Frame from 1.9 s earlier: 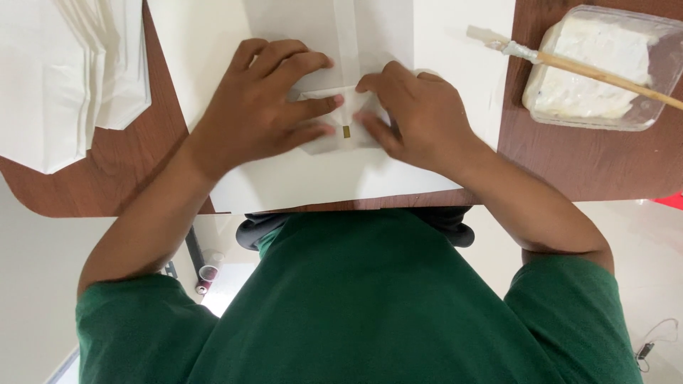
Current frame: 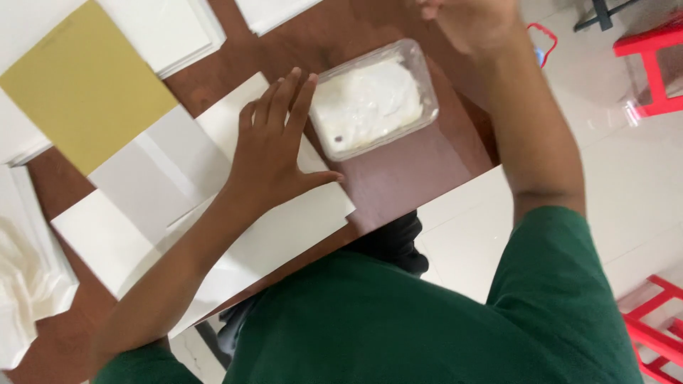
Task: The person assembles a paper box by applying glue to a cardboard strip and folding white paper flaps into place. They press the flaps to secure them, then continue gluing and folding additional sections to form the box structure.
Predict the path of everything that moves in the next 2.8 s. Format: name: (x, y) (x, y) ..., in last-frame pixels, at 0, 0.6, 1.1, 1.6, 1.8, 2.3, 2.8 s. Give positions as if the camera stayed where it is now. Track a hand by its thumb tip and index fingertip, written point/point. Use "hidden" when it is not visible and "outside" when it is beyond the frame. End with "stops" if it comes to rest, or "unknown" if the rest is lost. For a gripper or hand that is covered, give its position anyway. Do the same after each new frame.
wooden-handled glue brush: hidden (495, 45) (471, 139) (466, 137) (400, 42) (337, 4) (467, 13)
clear plastic tub of white glue: (372, 100) (369, 105) (353, 113) (336, 135) (321, 138) (283, 170) (283, 170)
left hand: (346, 180)/(311, 84) (345, 146)/(315, 92) (341, 166)/(309, 124) (337, 187)/(290, 154) (335, 187)/(276, 157) (329, 212)/(263, 126) (245, 185)/(191, 131)
right hand: outside/(427, 15) (399, 73)/(401, 66) (357, 132)/(366, 122) (362, 140)/(361, 125) (335, 118)/(349, 114) (326, 10)/(343, 6) outside/(496, 13)

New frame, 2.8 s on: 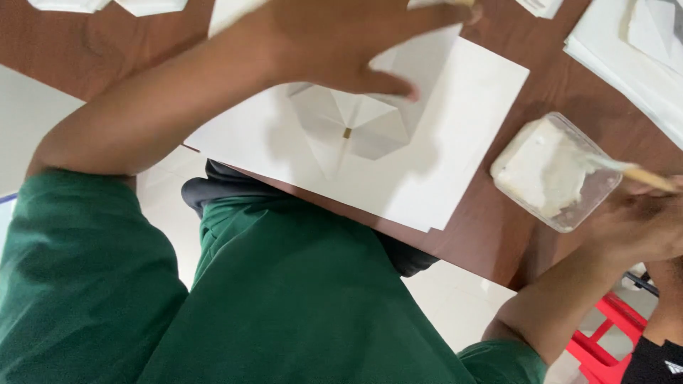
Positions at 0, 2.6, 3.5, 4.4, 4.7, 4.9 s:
wooden-handled glue brush: (653, 180) (449, 272) (413, 274) (428, 261) (491, 212) (495, 199)
folded white paper bag: (368, 91) hidden (361, 75) stops
right hand: (670, 175)/(655, 199) (380, 205)/(385, 199) (371, 199)/(406, 215) (362, 206)/(374, 193) (383, 183)/(377, 188) (400, 158)/(407, 170)

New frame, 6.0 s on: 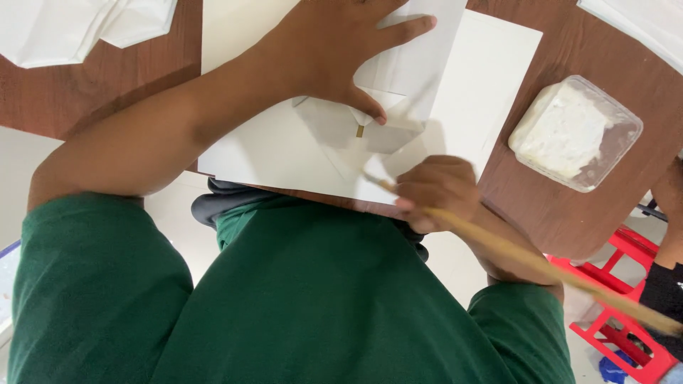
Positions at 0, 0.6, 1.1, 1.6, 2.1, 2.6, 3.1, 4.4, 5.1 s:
wooden-handled glue brush: (507, 251) (469, 237) (494, 232) (477, 248) (457, 218) (481, 224) (492, 237) (513, 195) (570, 148)
folded white paper bag: (379, 79) (380, 81) (378, 78) (377, 79) (382, 78) (379, 79) (378, 80) (409, 44) (409, 44)
left hand: (379, 121)/(428, 17) (377, 117)/(429, 19) (379, 120)/(427, 14) (379, 116)/(427, 14) (381, 116)/(429, 15) (380, 116)/(429, 15) (379, 118)/(429, 16) (493, 168)/(491, 185) (571, 128)/(582, 134)
right hand: (400, 199)/(403, 194) (405, 204)/(406, 187) (399, 198)/(390, 181) (396, 195)/(390, 180) (380, 185)/(375, 173) (392, 186)/(391, 179) (393, 188)/(398, 184) (579, 232)/(565, 226) (632, 181)/(632, 188)

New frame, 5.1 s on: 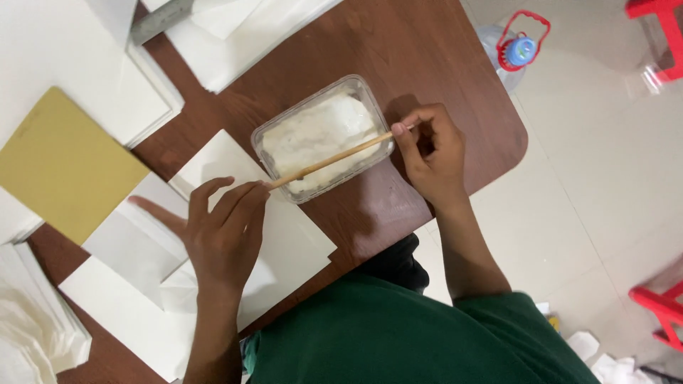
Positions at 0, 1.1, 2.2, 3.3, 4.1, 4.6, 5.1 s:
wooden-handled glue brush: (315, 167) (346, 131) stops
folded white paper bag: (155, 240) (181, 260) (176, 260) (174, 244) (176, 246) (170, 247) (175, 256)
left hand: (265, 187)/(269, 186) (176, 336)/(175, 327) (182, 314)/(181, 316) (180, 301)/(179, 294) (175, 311)/(173, 297) (177, 315)/(174, 296) (187, 322)/(172, 310)
right hand: (399, 122)/(407, 124) (262, 310)/(264, 301) (198, 308)/(198, 303) (198, 286)/(212, 286) (195, 297)/(182, 258) (181, 294)/(172, 262) (207, 292)/(201, 289)

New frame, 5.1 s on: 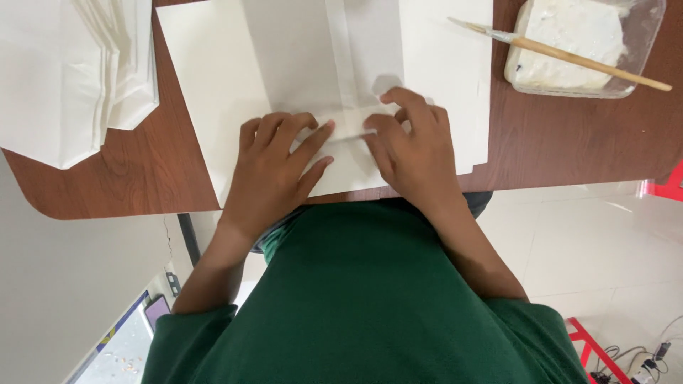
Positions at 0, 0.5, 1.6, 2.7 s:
folded white paper bag: (331, 69) (328, 62) (282, 209) (450, 109)
left hand: (324, 148)/(330, 123) (333, 164)/(335, 124) (60, 264)/(49, 215) unknown
right hand: (365, 128)/(370, 120) (373, 136)/(407, 97) (403, 229)/(401, 222) (534, 191)/(495, 193)

